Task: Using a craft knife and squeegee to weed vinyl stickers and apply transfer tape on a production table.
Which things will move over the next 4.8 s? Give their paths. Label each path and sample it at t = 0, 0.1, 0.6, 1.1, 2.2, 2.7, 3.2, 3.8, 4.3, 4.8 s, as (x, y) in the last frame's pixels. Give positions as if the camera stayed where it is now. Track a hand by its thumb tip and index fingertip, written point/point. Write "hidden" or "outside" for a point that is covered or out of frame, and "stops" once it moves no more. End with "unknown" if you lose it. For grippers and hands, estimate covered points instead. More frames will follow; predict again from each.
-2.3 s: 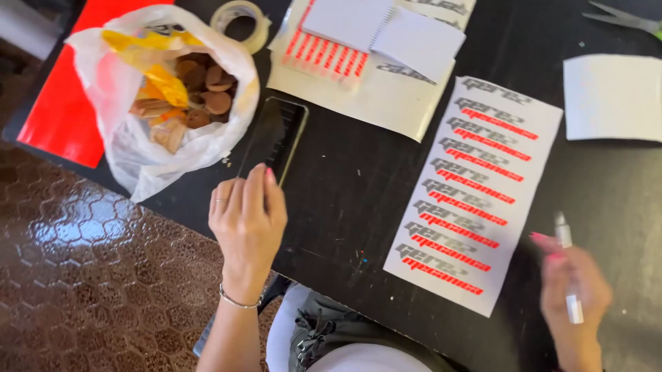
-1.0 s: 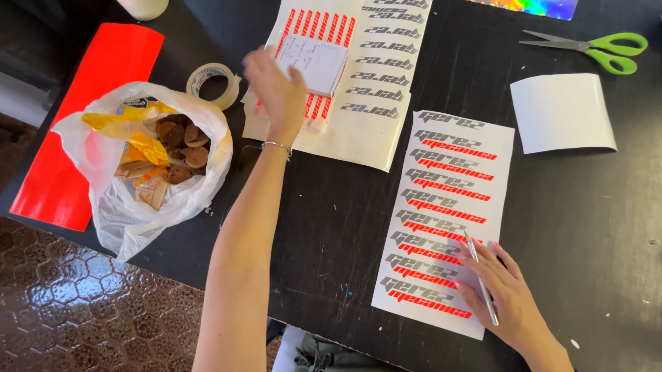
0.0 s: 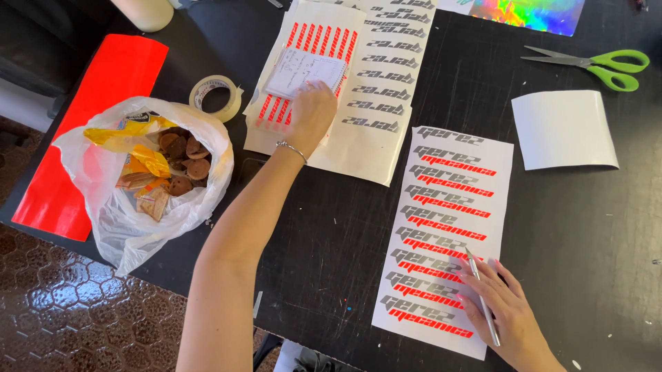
silver craft knife: (483, 297) (483, 297) (481, 297) (481, 297) (483, 296) (481, 286) (507, 265) (399, 115) (405, 119) (443, 118)
small spiral notebook: (305, 74) (305, 75) (300, 75) (296, 81) (263, 83) (266, 98) (270, 94) (270, 90) (278, 93) (258, 82)
large sheet with red and gray decal blocks: (346, 88) (346, 88) (346, 88) (346, 88) (346, 88) (346, 88) (346, 88) (346, 88) (337, 78) (361, 86)
left hand: (320, 103)/(318, 81) (317, 109)/(327, 79) (331, 115)/(319, 91) (323, 135)/(316, 105) (265, 109)/(279, 94) (317, 148)/(307, 109) (325, 149)/(310, 108) (323, 141)/(302, 116) (314, 139)/(302, 120) (275, 109)/(273, 106)
right hand: (464, 301)/(461, 276) (463, 301)/(462, 276) (463, 301)/(459, 277) (463, 301)/(459, 278) (465, 299)/(463, 276) (462, 295)/(461, 274) (481, 249)/(475, 230) (371, 124)/(398, 101) (376, 113)/(413, 101) (410, 126)/(437, 105)

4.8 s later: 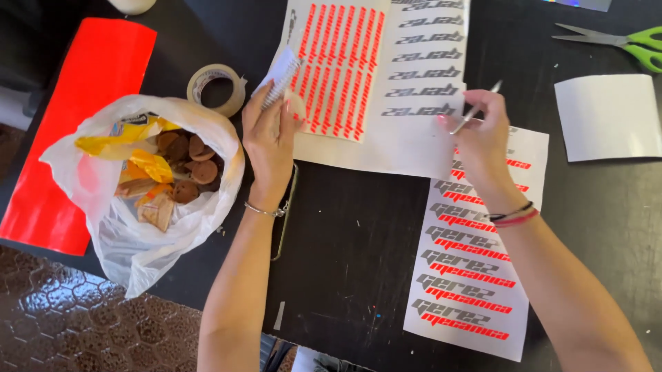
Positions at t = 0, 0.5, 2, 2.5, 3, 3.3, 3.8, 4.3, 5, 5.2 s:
silver craft knife: (475, 110) (498, 127) (648, 195) (376, 118) (386, 128) (380, 130) (376, 138) (387, 138) (398, 148) (400, 149)
small spiral notebook: (279, 79) (274, 80) (627, 192) (620, 203) stops
large sheet with red and gray decal blocks: (381, 74) (399, 86) (396, 86) (396, 86) (396, 86) (396, 86) (396, 86) (396, 86) (398, 89) (403, 87)
left hand: (292, 106)/(289, 102) (272, 108)/(278, 97) (324, 140)/(310, 108) (356, 171)/(374, 147) (359, 173)/(376, 157) (356, 174)/(376, 149) (356, 173)/(378, 143) (356, 172)/(376, 141) (300, 125)/(289, 113) (311, 101)/(293, 93)
right hand: (437, 119)/(467, 95) (467, 131)/(489, 115) (605, 161)/(634, 147) (352, 122)/(359, 103) (361, 142)/(364, 119) (360, 145)/(360, 129) (366, 158)/(365, 143) (378, 157)/(376, 140) (384, 162)/(382, 151) (385, 161)/(384, 151)

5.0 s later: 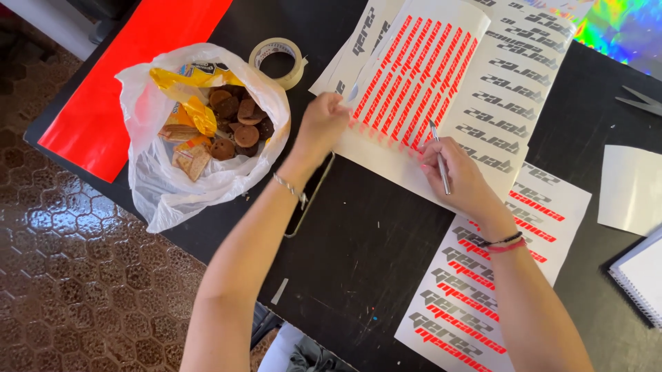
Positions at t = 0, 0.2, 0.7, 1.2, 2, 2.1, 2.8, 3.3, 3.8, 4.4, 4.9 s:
silver craft knife: (440, 158) (441, 160) (443, 161) (444, 160) (456, 160) (463, 158) (617, 157) (538, 148) (534, 149) (550, 147) (486, 133)
large sheet with red and gray decal blocks: (457, 101) (461, 102) (460, 99) (469, 96) (470, 87) (465, 84) (475, 30) (427, 77) (421, 89) (416, 83) (401, 65)
white sheet with gray gerez decals: (362, 33) (362, 33) (362, 33) (362, 33) (362, 33) (362, 33) (362, 33) hidden hidden hidden (449, 93)
left hand: (350, 112)/(342, 97) (367, 92)/(349, 81) (367, 73)/(363, 73) (380, 50)/(374, 66) (383, 52)/outside (382, 44)/outside (327, 17)/outside (351, 53)/(341, 39) (413, 142)/(412, 103) (415, 142)/(429, 122) (399, 99)/(396, 84)
right hand: (422, 168)/(424, 157) (422, 167)/(425, 157) (427, 169)/(428, 163) (430, 169)/(429, 163) (439, 163)/(437, 152) (445, 159)/(443, 148) (577, 113)/(571, 112) (513, 134)/(515, 131) (507, 140)/(518, 126) (517, 131)/(528, 120) (467, 114)/(484, 118)

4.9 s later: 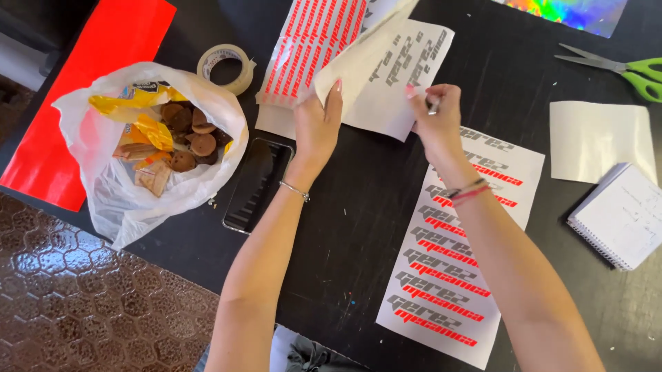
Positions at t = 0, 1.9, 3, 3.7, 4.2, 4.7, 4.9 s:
silver craft knife: (432, 106) (532, 276) (540, 273) (468, 196) (418, 195) stops
white sheet with gray gerez decals: (398, 74) hidden (340, 187) stops
right hand: (411, 90)/(429, 92) (508, 265)/(522, 262) (519, 260)/(526, 256) (451, 202)/(445, 214) (400, 196)/(406, 207) stops

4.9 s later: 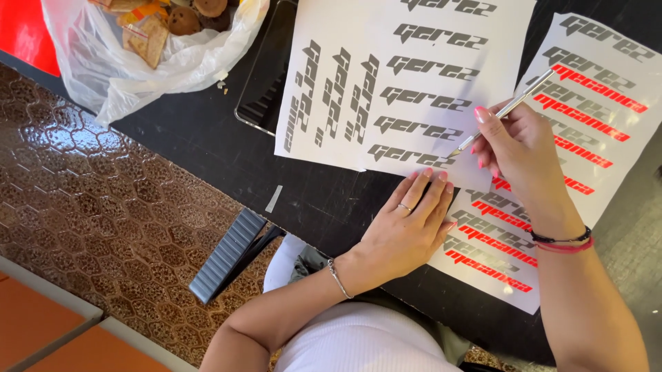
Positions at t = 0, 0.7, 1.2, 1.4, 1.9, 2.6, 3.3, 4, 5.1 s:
silver craft knife: (503, 112) (506, 113) (506, 113) (514, 110) (610, 93) outside (568, 114) (468, 114) (465, 118)
white sheet with gray gerez decals: (401, 81) (402, 77) (403, 75) (402, 75) (376, 93) (384, 90) (370, 67) (365, 81) (370, 84)
left hand: (458, 224)/(452, 185) (466, 238)/(452, 187) (465, 236)/(452, 188) (466, 235)/(453, 187) (485, 234)/(479, 186) (331, 52)/(295, 19) (350, 156)/(326, 143) (427, 226)/(406, 182) (437, 215)/(415, 166)
right hand: (477, 109)/(479, 128) (483, 107)/(484, 124) (484, 107)/(486, 128) (494, 103)/(493, 124) (597, 74)/(576, 93) outside (557, 97)/(529, 125) (455, 110)/(454, 134) (450, 114)/(452, 136)

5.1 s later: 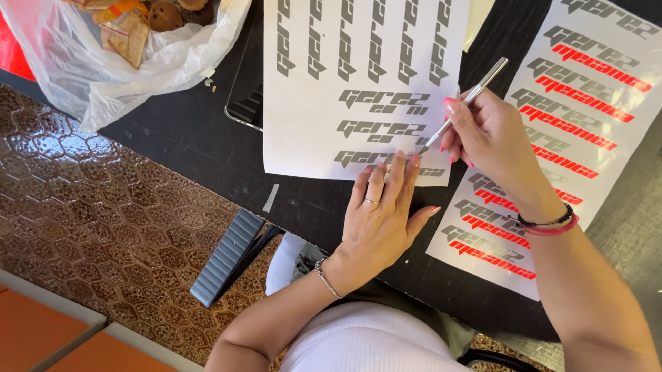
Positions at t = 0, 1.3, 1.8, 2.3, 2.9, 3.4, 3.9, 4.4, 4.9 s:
silver craft knife: (462, 105) (499, 93) outside outside outside (642, 133) (628, 141) (631, 141) (634, 136)
white sheet with gray gerez decals: (362, 74) (361, 72) (320, 68) (300, 53) stops
gray vinyl letter z: (412, 157) (428, 152) (585, 217) (582, 251) (596, 225) (562, 180) (548, 182) (543, 181) (544, 178)
left hand: (438, 207)/(413, 158) (430, 205)/(414, 163) (412, 198)/(377, 158) (488, 324)/(507, 286) (511, 264)/(519, 232) (521, 222)/(537, 190) (525, 218)/(538, 186) (533, 212)/(543, 178) (532, 212)/(542, 178)
right hand: (447, 102)/(450, 125) (486, 80)/(483, 113) outside outside/(645, 228) outside (636, 121)/(620, 151) (618, 125)/(598, 156) (621, 129)/(603, 152) (617, 126)/(604, 147)

